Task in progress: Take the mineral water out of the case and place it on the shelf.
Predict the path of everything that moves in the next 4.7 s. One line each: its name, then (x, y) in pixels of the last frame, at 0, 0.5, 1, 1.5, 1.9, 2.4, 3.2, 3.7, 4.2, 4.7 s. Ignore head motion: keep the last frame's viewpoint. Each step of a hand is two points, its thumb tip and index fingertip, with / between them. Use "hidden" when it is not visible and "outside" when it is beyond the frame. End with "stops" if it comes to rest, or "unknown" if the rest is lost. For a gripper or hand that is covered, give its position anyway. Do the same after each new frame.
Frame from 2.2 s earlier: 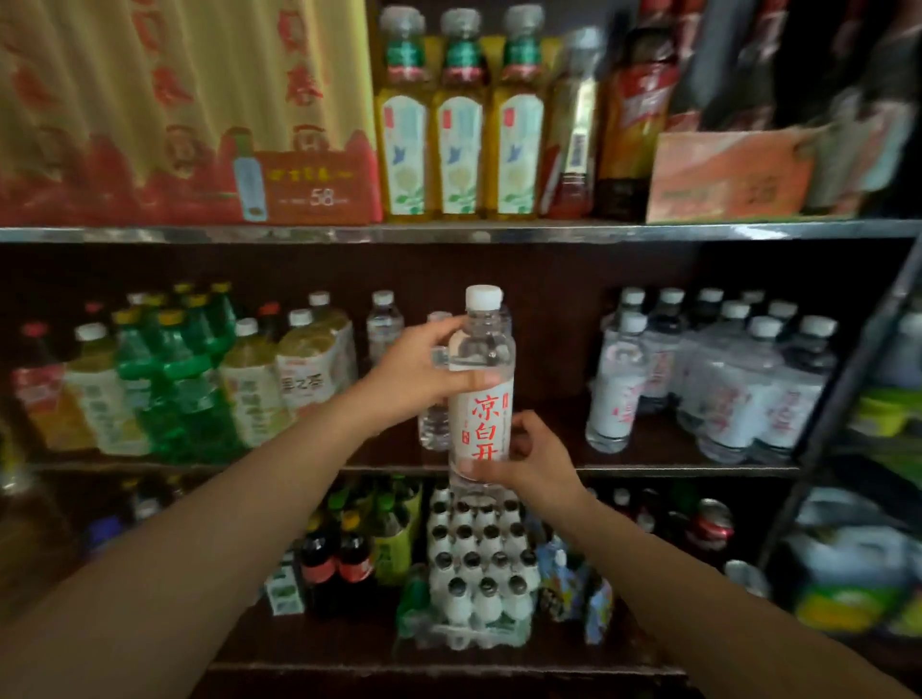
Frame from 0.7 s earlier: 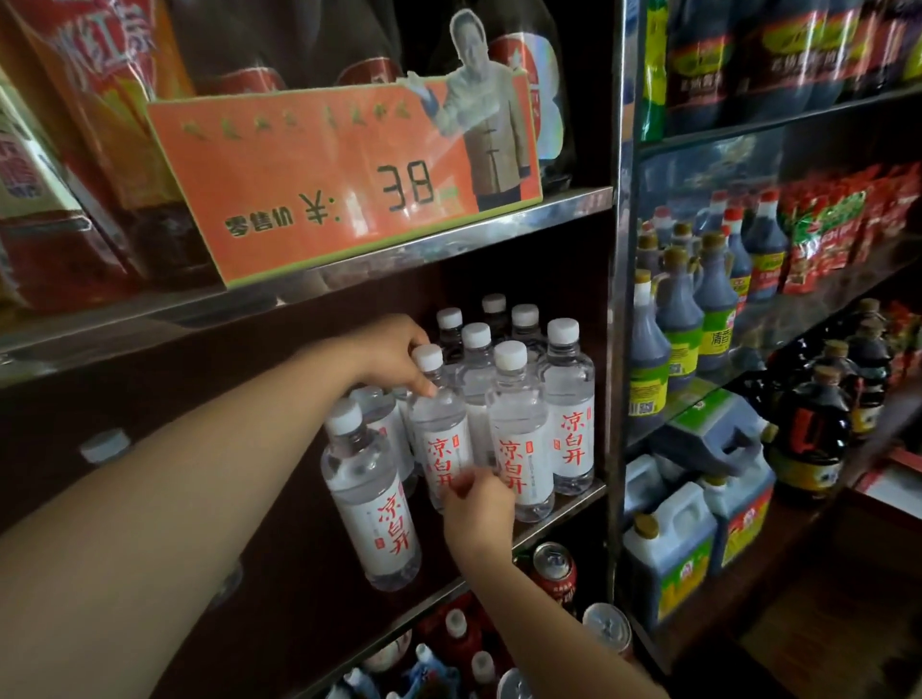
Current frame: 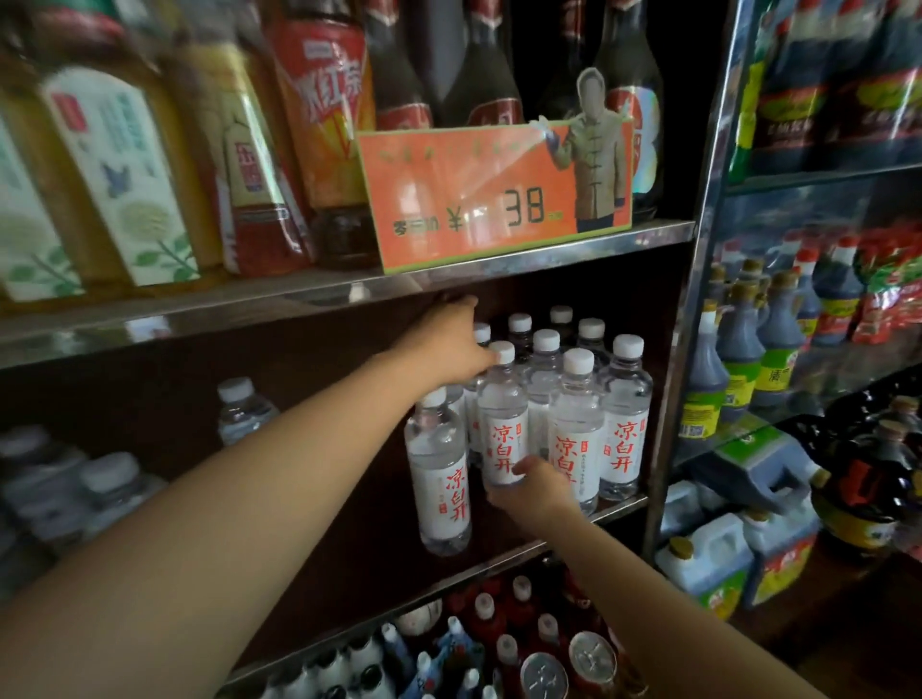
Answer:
left hand: (501, 349)/(473, 291) (269, 482)/(252, 396) unknown
right hand: (490, 488)/(514, 466) (415, 523)/(442, 490) unknown

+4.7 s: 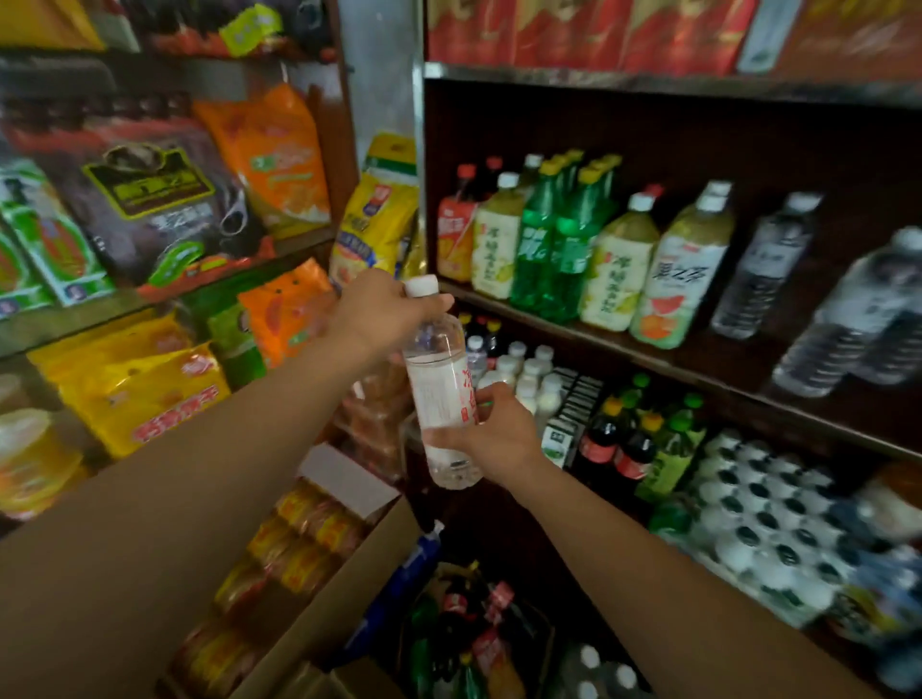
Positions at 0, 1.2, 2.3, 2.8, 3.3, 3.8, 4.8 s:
water bottle with red-lettered white label: (441, 389) outside outside outside outside stops
left hand: (456, 294)/(420, 326) outside outside outside (817, 276)/(768, 243) (268, 401)/(241, 419) outside
right hand: (423, 429)/(468, 400) outside outside outside (847, 315)/(868, 306) (315, 411)/(345, 394) outside

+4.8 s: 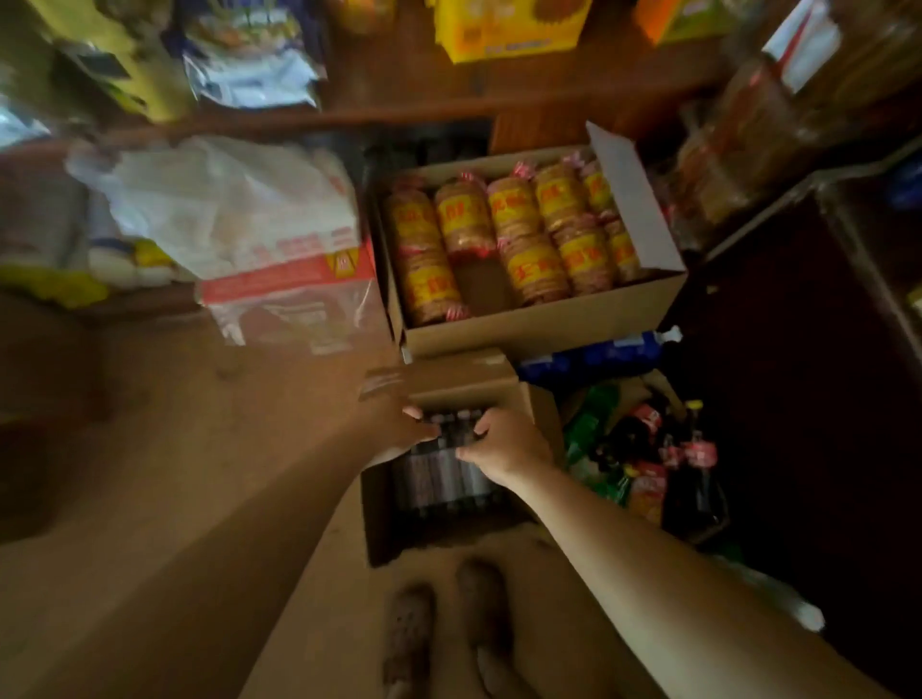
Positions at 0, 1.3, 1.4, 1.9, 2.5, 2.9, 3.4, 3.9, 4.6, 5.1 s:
water bottle with red-lettered white label: hidden (471, 457) (469, 457) (493, 455) outside hidden hidden hidden hidden hidden
left hand: (434, 434)/(424, 416) (480, 424)/(465, 430) (481, 423)/(464, 428) (521, 417)/(505, 399) outside unknown
right hand: (455, 445)/(471, 438) (467, 492)/(484, 472) (463, 494)/(479, 471) (457, 502)/(493, 458) (845, 452)/(884, 359) unknown

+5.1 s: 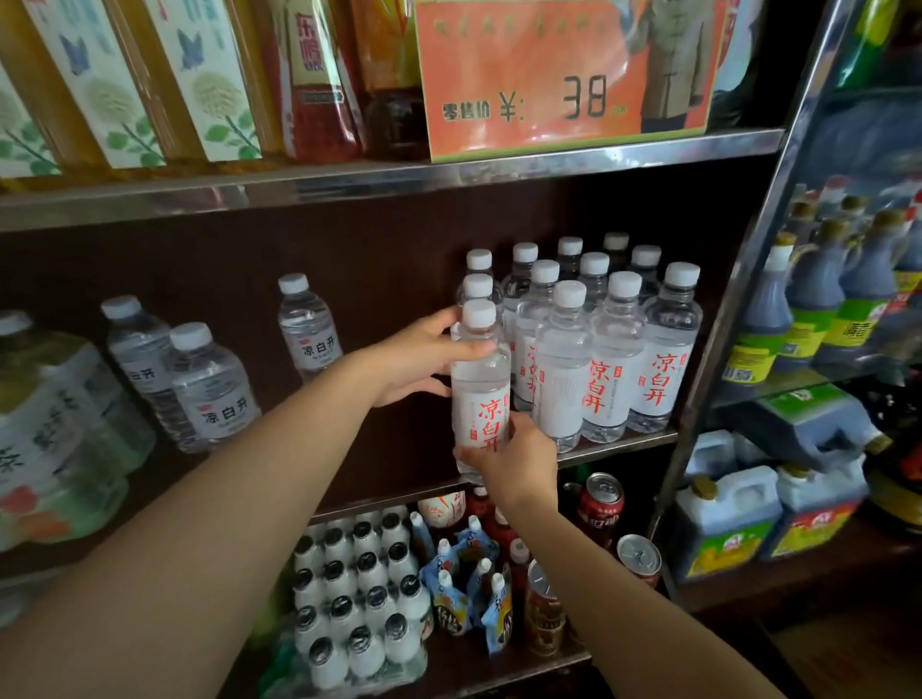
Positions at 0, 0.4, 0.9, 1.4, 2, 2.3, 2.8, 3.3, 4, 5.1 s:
water bottle with red-lettered white label: (481, 395) (488, 379) (501, 379) stops
left hand: (493, 349)/(492, 317) (495, 333)/(487, 302) (499, 373)/(483, 355) (443, 365)/(471, 365) (416, 378)/(426, 374) (290, 417)/(324, 412) outside unknown
right hand: (457, 449)/(488, 426) (472, 430)/(508, 402) (478, 429)/(520, 411) (485, 431)/(524, 404) (474, 431)/(519, 408) (344, 440)/(377, 413) outside unknown

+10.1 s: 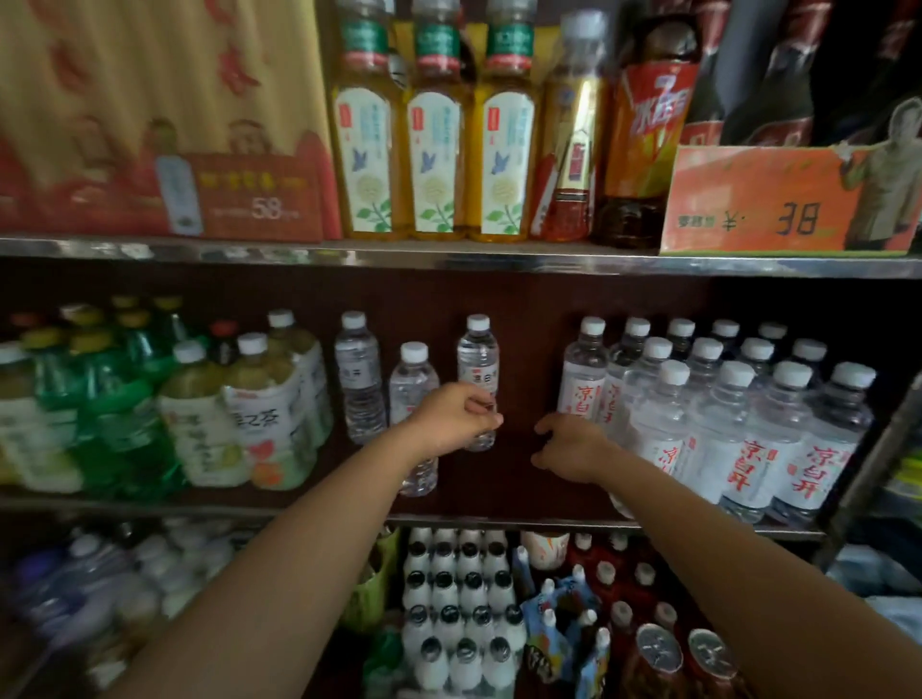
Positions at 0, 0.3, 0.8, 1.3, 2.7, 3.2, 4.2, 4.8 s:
left hand: (503, 420)/(492, 404) (358, 503)/(355, 477) outside unknown
right hand: (534, 456)/(537, 431) (406, 501)/(427, 487) outside unknown

